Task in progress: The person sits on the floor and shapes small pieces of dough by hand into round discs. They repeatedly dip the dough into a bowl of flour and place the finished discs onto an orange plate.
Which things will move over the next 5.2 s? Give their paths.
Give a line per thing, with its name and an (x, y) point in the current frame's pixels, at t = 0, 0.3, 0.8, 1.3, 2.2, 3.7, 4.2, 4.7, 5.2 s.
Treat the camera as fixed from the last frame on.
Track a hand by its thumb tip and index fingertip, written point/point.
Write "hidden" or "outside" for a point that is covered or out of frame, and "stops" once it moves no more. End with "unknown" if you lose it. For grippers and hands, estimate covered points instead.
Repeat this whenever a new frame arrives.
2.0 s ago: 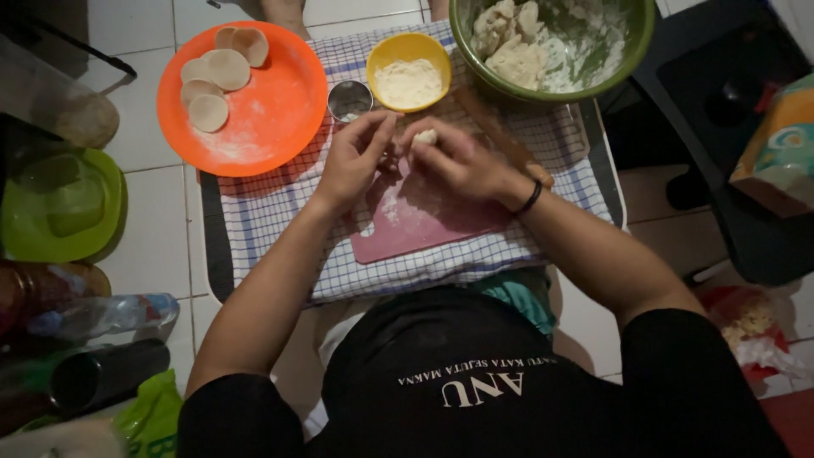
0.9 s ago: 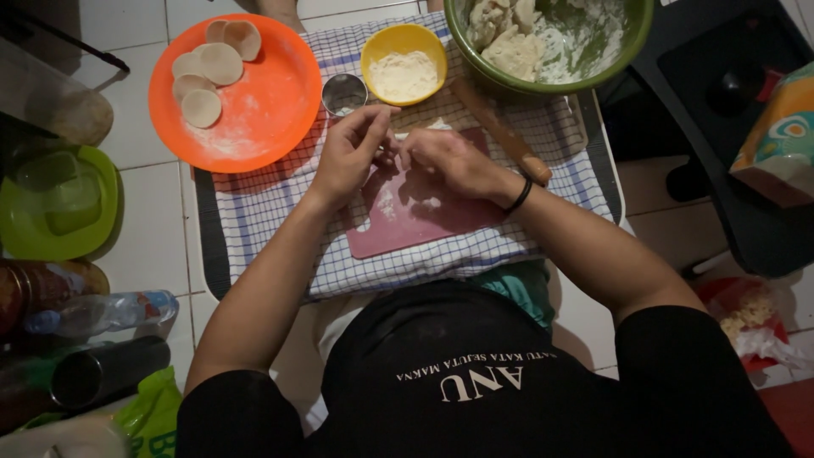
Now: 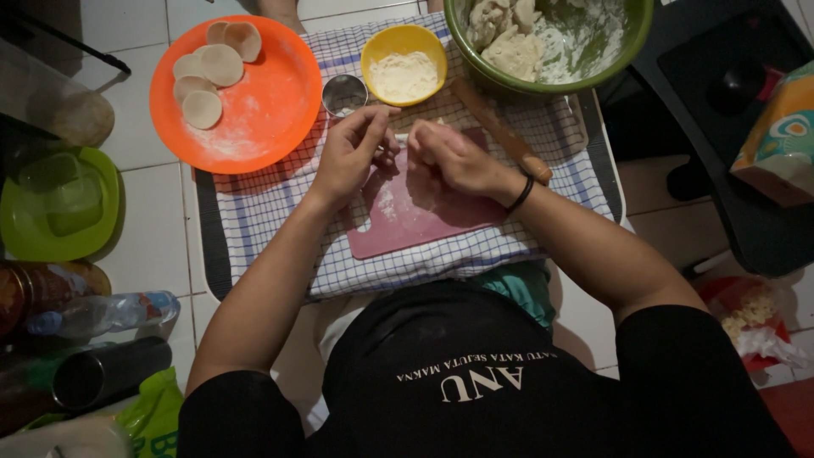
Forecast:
small piece of pale dough: hidden hidden (427, 137) (420, 138) (418, 133) (430, 163) (426, 154) (421, 145) (417, 136)
left hand: (384, 112)/(399, 111) (384, 113)/(400, 111) (384, 113)/(399, 112) (397, 119)/(394, 139) (505, 272)/(520, 270) (387, 120)/(392, 161) (391, 114)/(404, 156) (385, 112)/(401, 154) (379, 110)/(400, 144)
right hand: (415, 134)/(417, 169) (412, 139)/(415, 161) (408, 140)/(409, 154) (407, 140)/(401, 151) (402, 137)/(408, 151) (408, 164)/(413, 174) (420, 141)/(430, 164) (418, 140)/(427, 165) (406, 142)/(386, 119)

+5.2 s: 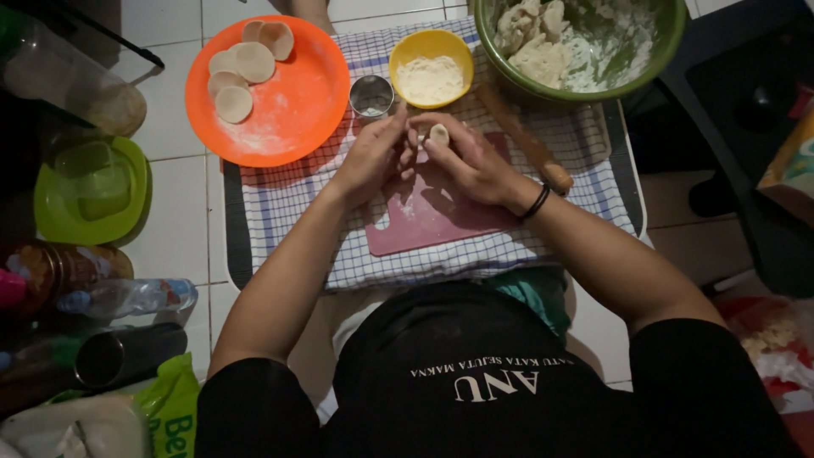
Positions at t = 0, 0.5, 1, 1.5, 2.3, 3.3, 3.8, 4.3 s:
small piece of pale dough: (439, 134) (444, 136) (444, 139) hidden hidden (443, 150) (444, 145) (445, 140)
left hand: (403, 107)/(421, 142) (407, 106)/(426, 139) (406, 106)/(426, 132) (411, 109)/(431, 129) (407, 108)/(429, 124) stops
right hand: (428, 139)/(410, 116) (433, 141)/(422, 141) (432, 139)/(424, 144) (433, 139)/(421, 141) (416, 160)/(411, 141) (413, 170)/(408, 146) (434, 149)/(423, 151) (422, 156)/(416, 139)

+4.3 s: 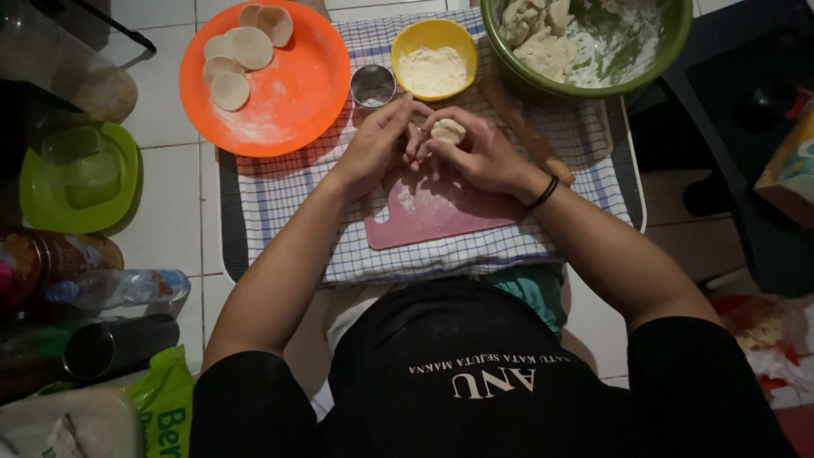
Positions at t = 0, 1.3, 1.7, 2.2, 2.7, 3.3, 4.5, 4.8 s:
right hand: (423, 146)/(417, 129) (427, 148)/(422, 134) (428, 139)/(416, 132) (424, 146)/(417, 138) (427, 140)/(419, 132) (428, 131)/(421, 122) (438, 136)/(430, 114) (446, 127)/(429, 115)

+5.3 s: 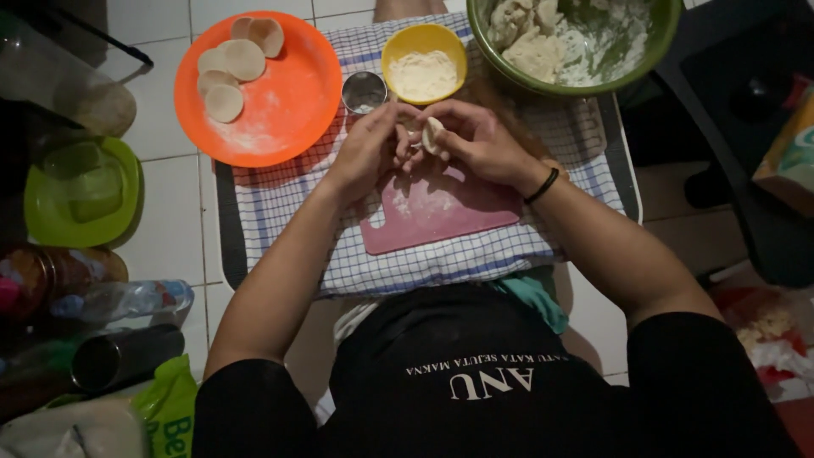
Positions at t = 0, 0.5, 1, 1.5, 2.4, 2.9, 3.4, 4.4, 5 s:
right hand: (432, 134)/(419, 114) (427, 131)/(416, 139) (421, 135)/(407, 122) (418, 156)/(408, 142) (433, 134)/(413, 106) (428, 142)/(414, 133) (424, 138)/(410, 115) (417, 152)/(407, 141) (418, 147)/(411, 130)

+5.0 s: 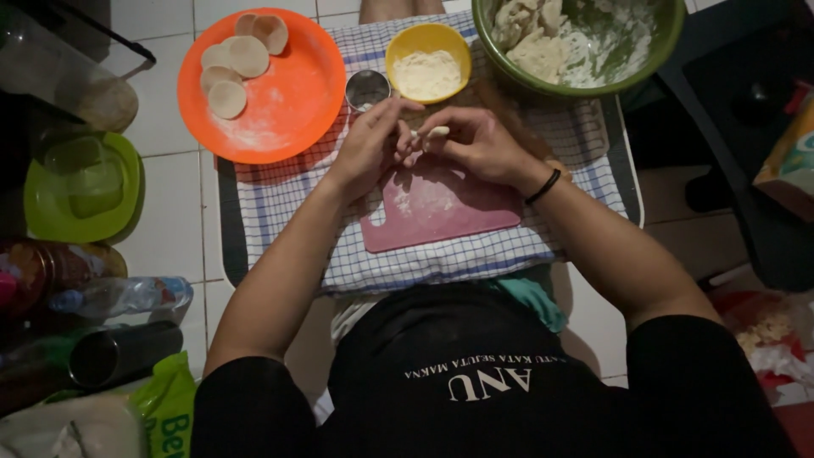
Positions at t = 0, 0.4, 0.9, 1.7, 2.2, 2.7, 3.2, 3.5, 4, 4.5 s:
small piece of pale dough: (436, 135) (438, 135) (430, 125) (432, 134) (432, 132) (430, 127) (438, 132) (442, 136) (435, 152) (435, 129)
right hand: (422, 146)/(415, 129) (421, 151)/(415, 130) (427, 141)/(416, 102) (433, 117)/(422, 119) (423, 143)/(415, 120) (421, 144)/(415, 117) (429, 133)/(421, 123) (430, 135)/(422, 127) (427, 139)/(420, 134) (423, 143)/(413, 123)

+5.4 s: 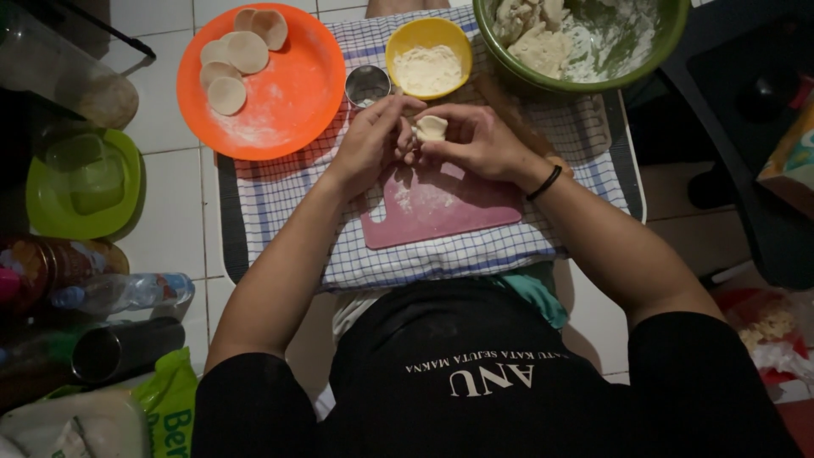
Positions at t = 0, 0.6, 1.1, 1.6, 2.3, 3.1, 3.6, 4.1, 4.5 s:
left hand: (398, 96)/(421, 101) (399, 96)/(422, 101) (428, 117)/(426, 99) (430, 127)/(431, 116) (428, 130)/(435, 132) (440, 137)/(442, 114) (437, 136)/(442, 114) (434, 135)/(435, 120) (439, 149)/(437, 126)
right hand: (419, 152)/(410, 118) (429, 131)/(414, 136) (427, 134)/(410, 99) (418, 144)/(410, 100) (427, 142)/(460, 146) (440, 119)/(460, 143) (443, 115)/(459, 141) (439, 116)/(453, 144) (437, 128)/(446, 148)

